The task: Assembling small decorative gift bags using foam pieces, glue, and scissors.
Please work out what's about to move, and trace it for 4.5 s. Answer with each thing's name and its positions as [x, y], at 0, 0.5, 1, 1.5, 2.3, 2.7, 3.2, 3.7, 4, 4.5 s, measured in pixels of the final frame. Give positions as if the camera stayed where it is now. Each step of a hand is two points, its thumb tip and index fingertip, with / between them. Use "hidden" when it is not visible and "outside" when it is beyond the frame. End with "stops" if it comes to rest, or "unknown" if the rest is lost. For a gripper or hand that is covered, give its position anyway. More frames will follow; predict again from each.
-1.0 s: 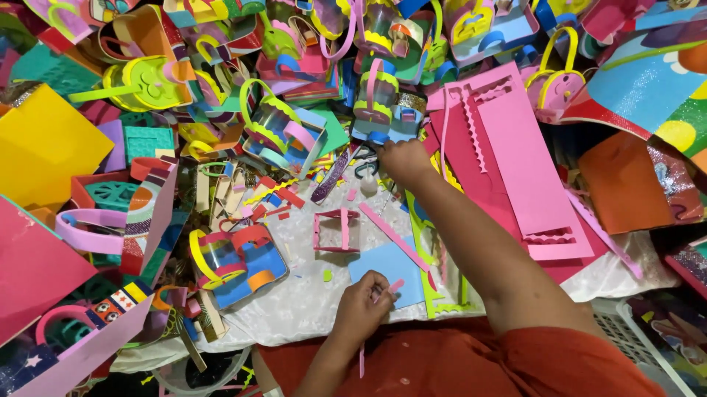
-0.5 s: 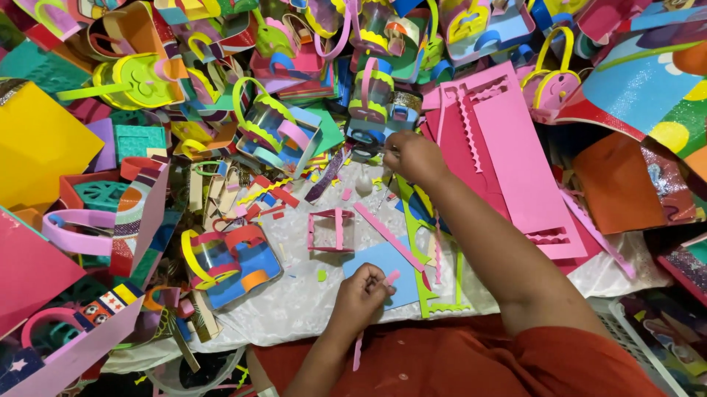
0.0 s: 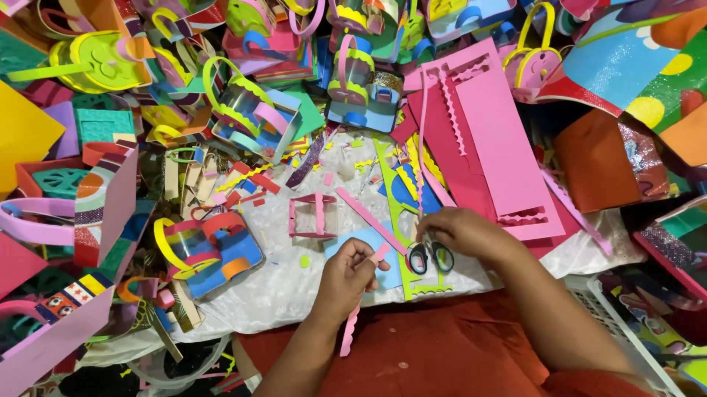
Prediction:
black-handled scissors: [429, 251] [421, 236] [436, 292] [425, 291] [410, 260] [413, 233] [416, 245] stops
pink scalloped foam strip: [359, 298] [367, 304] [367, 310] [364, 313] [356, 288] [360, 280] [397, 268] [379, 275] [376, 261] [376, 257]
small clear gift bag with pink trim: [313, 216] [313, 216] [313, 216] [313, 216] [313, 216] [313, 216] [313, 216] [313, 218] [312, 221] [306, 230]
left hand: [375, 261]/[375, 260] [383, 267]/[384, 267] [389, 270]/[387, 269] [390, 269]/[390, 269] [377, 241]/[375, 241] [365, 236]/[370, 235] [398, 262]/[396, 258] [324, 228]/[316, 225] [295, 228]/[301, 232] [295, 254]/[304, 249]
right hand: [432, 235]/[416, 230] [417, 249]/[428, 230] [433, 309]/[410, 273] [421, 310]/[403, 275] [400, 273]/[394, 250] [415, 245]/[420, 227] [384, 294]/[389, 291] [399, 274]/[371, 259] [373, 272]/[374, 268] [338, 179]/[342, 155]

